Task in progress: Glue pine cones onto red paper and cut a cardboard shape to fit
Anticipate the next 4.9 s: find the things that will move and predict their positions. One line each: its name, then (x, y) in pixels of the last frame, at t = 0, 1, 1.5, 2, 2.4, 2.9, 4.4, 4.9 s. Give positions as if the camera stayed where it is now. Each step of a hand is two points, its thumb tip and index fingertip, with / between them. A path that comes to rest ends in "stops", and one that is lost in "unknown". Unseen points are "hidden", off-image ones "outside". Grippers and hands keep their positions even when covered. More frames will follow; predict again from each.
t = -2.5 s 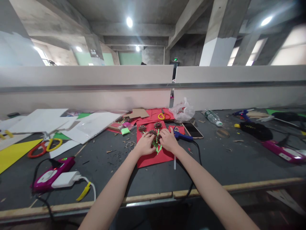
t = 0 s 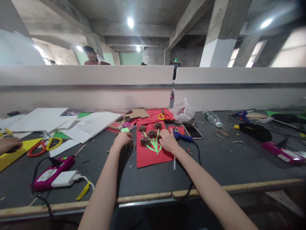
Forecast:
left hand: (130, 139)/(132, 139) (134, 143)/(135, 143) (131, 141)/(133, 140) (134, 145)/(135, 144) (133, 145)/(135, 144) (143, 132)/(144, 132) (141, 131)/(139, 133) unknown
right hand: (161, 138)/(159, 137) (161, 138)/(158, 137) (161, 138)/(158, 137) (161, 138)/(158, 137) (160, 138)/(159, 137) (160, 135)/(158, 135) (158, 135)/(155, 133) (162, 131)/(161, 131)

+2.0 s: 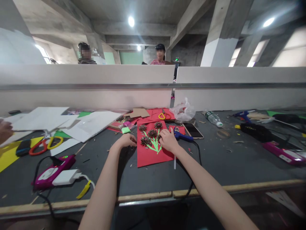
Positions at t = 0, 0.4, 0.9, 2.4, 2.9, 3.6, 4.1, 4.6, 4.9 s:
left hand: (134, 145)/(136, 143) (133, 144)/(135, 144) (144, 132)/(144, 131) (141, 131)/(140, 132) unknown
right hand: (161, 138)/(159, 137) (161, 138)/(159, 137) (161, 135)/(159, 135) (159, 134)/(155, 133) (163, 131)/(162, 131) (160, 133)/(160, 134) (160, 133)/(160, 135) (163, 131)/(162, 132) (164, 130)/(163, 132)

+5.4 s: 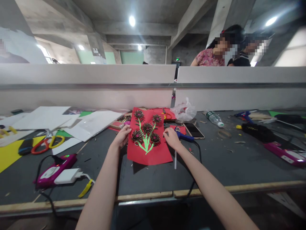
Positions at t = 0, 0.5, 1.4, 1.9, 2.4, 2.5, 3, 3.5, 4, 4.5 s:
red paper with pine cone flowers: (148, 137) (147, 135) (150, 143) stops
left hand: (133, 130)/(131, 128) (131, 129)/(130, 127) (139, 128)/(137, 125) (153, 139)/(154, 137) (130, 137)/(131, 137) (134, 135)/(137, 135) (144, 140)/(151, 140) (142, 139)/(148, 140) stops
right hand: (164, 133)/(164, 135) (164, 131)/(162, 133) (160, 134)/(159, 135) (155, 137)/(154, 137) (161, 132)/(159, 131) stops

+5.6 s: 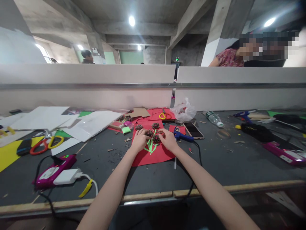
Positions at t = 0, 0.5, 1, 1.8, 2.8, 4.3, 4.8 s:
brown cardboard piece: (139, 112) (139, 112) (139, 112) (139, 112) (139, 112) (155, 113) (166, 117)
blue hot glue gun: (182, 135) (177, 134) (180, 136) (186, 129) stops
left hand: (145, 140)/(152, 140) (132, 132)/(135, 129) (131, 132)/(133, 131) (132, 137)/(131, 140) (134, 127)/(134, 128) (158, 135)/(164, 126) (135, 133)/(135, 133)
right hand: (160, 135)/(157, 132) (177, 131)/(175, 129) (187, 133)/(185, 133) (167, 140)/(169, 141) (169, 127)/(168, 129) (162, 114)/(165, 110) (175, 118)/(177, 112)

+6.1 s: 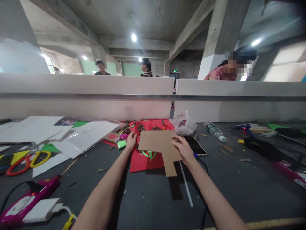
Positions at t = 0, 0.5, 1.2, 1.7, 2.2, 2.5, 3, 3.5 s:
red paper with pine cone flowers: (149, 153) (148, 145) (149, 146) (149, 146) (149, 146) (149, 146) (150, 144) (150, 140)
brown cardboard piece: (162, 146) (152, 169) (154, 169) (155, 169) (155, 169) (155, 169) (158, 162) (159, 150)
blue hot glue gun: (193, 155) (193, 155) (193, 155) (181, 153) (181, 152) (184, 153) stops
left hand: (137, 134)/(137, 135) (141, 133)/(140, 134) (129, 149)/(127, 153) (129, 147)/(128, 149) (135, 151)/(131, 156) (136, 153)/(136, 153) (137, 146)/(139, 147) (142, 141)/(143, 139)
right hand: (173, 142)/(172, 138) (163, 164)/(163, 156) (164, 165)/(164, 157) (193, 152)/(190, 153) (190, 152)/(189, 154) (177, 151)/(176, 150) (154, 179)/(154, 163) (161, 157)/(160, 158)

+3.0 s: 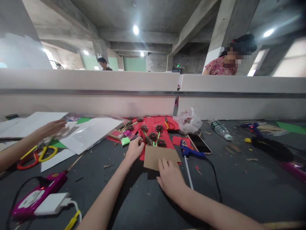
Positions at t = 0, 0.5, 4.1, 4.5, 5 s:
brown cardboard piece: (163, 160) (164, 148) (157, 165) (159, 168) (163, 167)
left hand: (142, 143)/(144, 144) (147, 139)/(148, 137) (141, 140)/(136, 141) (142, 136)/(135, 139) (138, 136)/(139, 136)
right hand: (159, 176)/(159, 161) (166, 155)/(164, 156) (155, 172)/(155, 168) (156, 172)/(156, 170) (159, 170)/(161, 168)

